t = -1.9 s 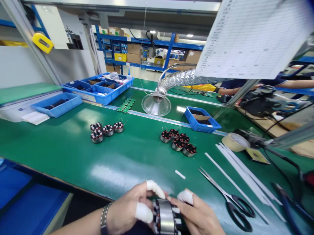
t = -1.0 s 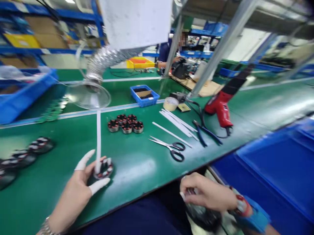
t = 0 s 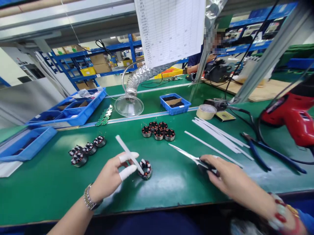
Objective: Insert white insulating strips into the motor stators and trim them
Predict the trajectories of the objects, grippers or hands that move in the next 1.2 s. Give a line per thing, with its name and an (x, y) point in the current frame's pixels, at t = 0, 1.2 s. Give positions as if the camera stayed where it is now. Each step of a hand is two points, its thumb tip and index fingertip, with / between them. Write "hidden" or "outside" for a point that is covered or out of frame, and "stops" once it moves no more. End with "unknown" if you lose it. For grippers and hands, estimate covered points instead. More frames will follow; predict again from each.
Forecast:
motor stator with white inserts: (144, 170) (141, 177)
black-handled scissors: (197, 161) (172, 181)
left hand: (136, 166)/(138, 157) (132, 158)/(136, 155)
right hand: (209, 169)/(199, 161) (187, 186)/(178, 181)

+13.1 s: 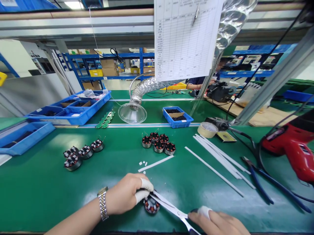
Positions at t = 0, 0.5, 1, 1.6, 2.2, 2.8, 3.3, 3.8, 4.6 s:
motor stator with white inserts: (152, 204) (152, 201) (152, 201) (99, 156) (91, 154) stops
long white insulating strip: (156, 163) (156, 163) (156, 163) (156, 163) (156, 163) (156, 163) (137, 166) (146, 160) (148, 161)
black-handled scissors: hidden hidden (206, 189) (190, 174) (195, 180) stops
tiny white strip clippings: (143, 165) (143, 165) (143, 165) (143, 165) (143, 165) (143, 165) (143, 165) (139, 175) hidden
left hand: (150, 191)/(155, 195) (147, 176)/(148, 181) (142, 188)/(149, 184) (100, 162)/(101, 158) (129, 159)/(133, 155) (136, 170)/(139, 170) (135, 168)/(140, 171) stops

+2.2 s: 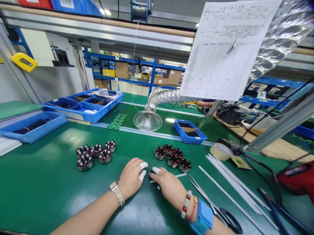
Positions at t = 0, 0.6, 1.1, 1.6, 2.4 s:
long white insulating strip: (178, 176) (178, 176) (157, 180) (167, 175) (170, 177)
left hand: (144, 170)/(149, 166) (153, 184)/(155, 184) (151, 181)/(156, 186) stops
right hand: (159, 178)/(150, 180) (153, 174)/(155, 174) (153, 176)/(154, 174) (161, 185)/(156, 190) (156, 201)/(151, 205)

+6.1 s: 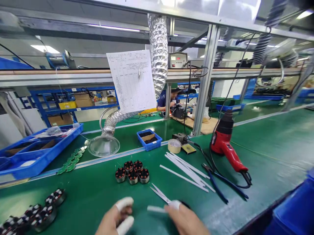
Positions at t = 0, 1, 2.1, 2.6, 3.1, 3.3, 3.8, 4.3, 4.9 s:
black and copper motor stator: (120, 175) (119, 178) (119, 180) stops
long white insulating strip: (158, 210) (158, 175) (149, 170) (150, 174) (149, 176) stops
left hand: (126, 207)/(126, 193) (123, 180)/(117, 172) (121, 182)/(118, 174) unknown
right hand: (175, 208)/(165, 202) (159, 175)/(161, 174) (159, 175)/(154, 173) (154, 181)/(150, 178) stops

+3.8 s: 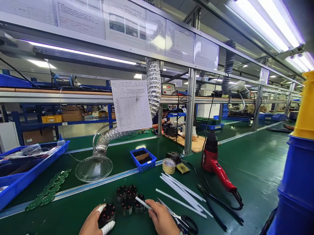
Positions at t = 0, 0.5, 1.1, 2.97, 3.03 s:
black and copper motor stator: (107, 214) (107, 214) (107, 214) hidden outside
long white insulating strip: (144, 204) (145, 204) (145, 204) outside outside
right hand: (151, 211)/(144, 203) (151, 211)/(144, 203) (151, 212)/(144, 203) outside outside

